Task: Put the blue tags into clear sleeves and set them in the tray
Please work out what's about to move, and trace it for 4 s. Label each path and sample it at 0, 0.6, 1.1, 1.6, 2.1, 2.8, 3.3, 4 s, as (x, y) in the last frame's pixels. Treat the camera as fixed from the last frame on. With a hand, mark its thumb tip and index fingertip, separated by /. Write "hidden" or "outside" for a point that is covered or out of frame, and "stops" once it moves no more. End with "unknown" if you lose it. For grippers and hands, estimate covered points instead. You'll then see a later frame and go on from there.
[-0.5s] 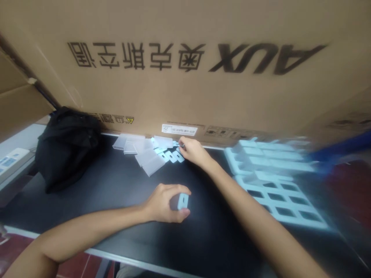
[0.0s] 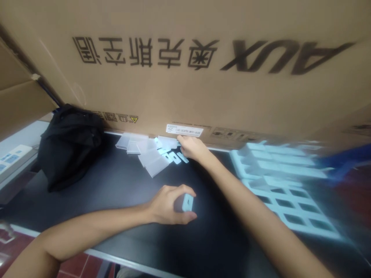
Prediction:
clear plastic sleeve: (179, 203) (178, 197) (178, 209) (176, 213) (209, 224) (187, 207) (184, 196) (190, 204)
blue slotted cap: (188, 203) (186, 196) (188, 208) (186, 210) (224, 224) (197, 197) (186, 189) (195, 197)
blue stick tag: hidden (199, 145) (212, 199) (197, 206) (234, 227) (203, 190) (191, 180) (200, 191)
left hand: (195, 218)/(193, 196) (195, 214)/(193, 185) (185, 220)/(194, 212) (187, 225)/(200, 213) (196, 241)/(205, 193) (184, 204)/(192, 186) (178, 186)/(181, 180) (185, 201)/(191, 192)
right hand: (185, 146)/(179, 143) (202, 155)/(201, 155) (202, 205)/(200, 209) (191, 219)/(178, 209) (228, 228)/(216, 219) (193, 203)/(194, 201) (180, 202)/(191, 182) (192, 206)/(192, 193)

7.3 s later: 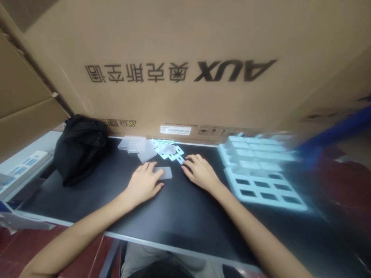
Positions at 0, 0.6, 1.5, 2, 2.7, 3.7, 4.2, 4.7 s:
clear plastic sleeve: (163, 173) (196, 168) (221, 158) (203, 164) (197, 167) (210, 161) (216, 159) (214, 159)
blue slotted cap: hidden hidden (189, 154) (186, 160) (186, 162) (197, 158) (204, 155) (202, 156)
clear plastic sleeve: (169, 150) (169, 150) (169, 150) (169, 150) (169, 150) (171, 146) (186, 173) (185, 173)
left hand: (161, 183)/(162, 173) (188, 179)/(193, 161) (195, 158)/(194, 155) (190, 160)/(193, 155) (187, 163)/(188, 155) (169, 152)/(171, 140) (187, 180)/(186, 165) (167, 144)/(169, 145)
right hand: (184, 166)/(183, 164) (194, 171)/(193, 159) (221, 160)/(224, 151) (201, 166)/(203, 157) (194, 169)/(194, 161) (208, 162)/(211, 156) (213, 158)/(218, 153) (212, 160)/(215, 154)

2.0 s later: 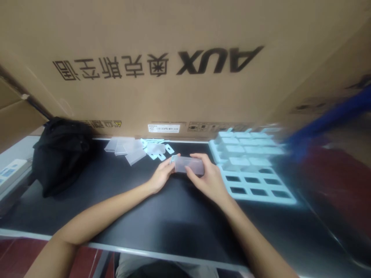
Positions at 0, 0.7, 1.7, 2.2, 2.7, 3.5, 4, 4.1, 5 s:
clear plastic sleeve: (189, 165) (184, 169) (198, 162) (204, 160) (203, 160) (210, 161) (202, 166) (197, 168) (245, 193)
blue slotted cap: (173, 161) (173, 163) (186, 160) (193, 157) (191, 157) (195, 157) (187, 162) (183, 164) (265, 191)
blue stick tag: hidden hidden hidden hidden hidden (174, 151) (180, 152) (179, 155) (269, 184)
clear plastic sleeve: (158, 149) (158, 149) (159, 146) (174, 174) stops
left hand: (176, 161)/(181, 155) (174, 164)/(177, 155) (157, 152)/(159, 139) (175, 182)/(175, 166) (155, 144)/(158, 145) (178, 153)/(174, 149) (187, 148)/(184, 149) (189, 143)/(186, 147) (171, 167)/(171, 167)
right hand: (187, 167)/(190, 157) (181, 171)/(181, 162) (194, 162)/(197, 155) (199, 159)/(204, 152) (198, 160)/(202, 153) (203, 159)/(207, 152) (196, 164)/(201, 156) (191, 167)/(198, 158) (250, 190)/(252, 178)

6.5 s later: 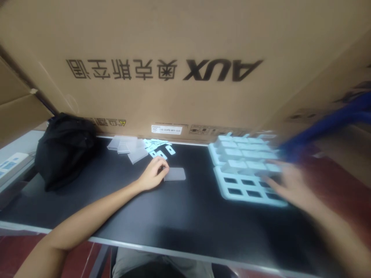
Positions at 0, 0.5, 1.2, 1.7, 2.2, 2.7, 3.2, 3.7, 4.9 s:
clear plastic sleeve: (174, 174) (174, 174) (178, 177) (190, 170) (186, 170) (185, 175) (186, 177) (188, 178) (189, 175)
blue slotted cap: (162, 154) (162, 154) (167, 162) (176, 168) (175, 166) (176, 168) (177, 170) (177, 171) (181, 169)
left hand: (168, 169)/(168, 171) (159, 155)/(158, 151) (163, 165)/(169, 162) (171, 167)/(174, 168) (172, 165)/(177, 161) (174, 166)/(178, 166) (174, 168)/(178, 160) (174, 168)/(179, 164) (159, 143)/(160, 143)
right hand: (263, 172)/(264, 166) (277, 172)/(298, 161) (183, 183)/(178, 177) (194, 169)/(196, 169) (191, 169)/(196, 169) (185, 178)/(184, 169) (186, 178)/(183, 169) (189, 179)/(185, 172) (190, 176)/(187, 168)

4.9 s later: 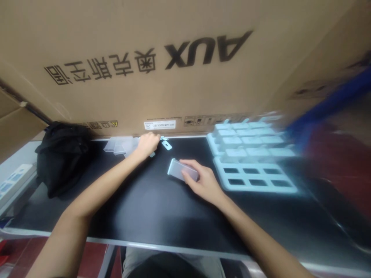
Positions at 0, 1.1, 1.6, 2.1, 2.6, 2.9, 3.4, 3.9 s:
clear plastic sleeve: (183, 171) (186, 167) (193, 174) (235, 167) (238, 170) (235, 169) (232, 169) (227, 168)
blue slotted cap: (171, 166) (176, 159) (192, 167) (246, 164) (243, 164) (241, 161) (239, 163) (234, 163)
blue stick tag: hidden (172, 155) (190, 163) (251, 161) (249, 160) hidden hidden hidden
clear plastic sleeve: (134, 155) (134, 155) (134, 155) (134, 155) (134, 154) (135, 153) (137, 154) (142, 159)
left hand: (154, 141)/(156, 141) (181, 157)/(185, 151) (170, 155)/(179, 148) (165, 178)/(168, 180) (147, 161)/(149, 160) (136, 155)/(134, 152) (138, 158)/(135, 154) (139, 166)/(139, 157)
right hand: (184, 172)/(180, 164) (187, 172)/(185, 160) (197, 175)/(194, 162) (247, 170)/(250, 162) (251, 170)/(249, 164) (243, 165)/(247, 163) (237, 164)/(244, 163) (187, 165)/(188, 164)

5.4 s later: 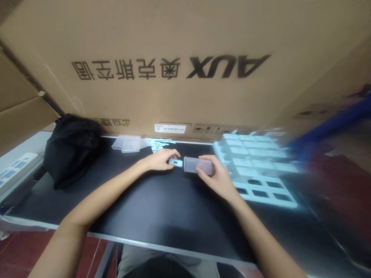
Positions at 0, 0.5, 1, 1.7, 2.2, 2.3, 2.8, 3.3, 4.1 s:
clear plastic sleeve: (197, 165) (189, 171) (188, 169) (188, 170) (164, 167) (162, 168) (161, 169) (163, 173) (165, 173)
blue slotted cap: (176, 162) (175, 166) (175, 166) (176, 166) (161, 157) (161, 159) (165, 165) stops
left hand: (173, 166)/(180, 159) (177, 174)/(176, 160) (177, 169)/(176, 159) (178, 166)/(179, 159) (160, 164)/(160, 157) (159, 166)/(160, 160) (164, 172)/(165, 168) (163, 174)/(166, 168) (165, 177)/(165, 163)
right hand: (198, 168)/(199, 159) (191, 173)/(191, 164) (188, 175)/(189, 165) (184, 172)/(188, 165) (173, 148)/(170, 146) (166, 148)/(162, 146) (162, 145)/(160, 144) (155, 148)/(156, 145) (173, 148)/(171, 145)

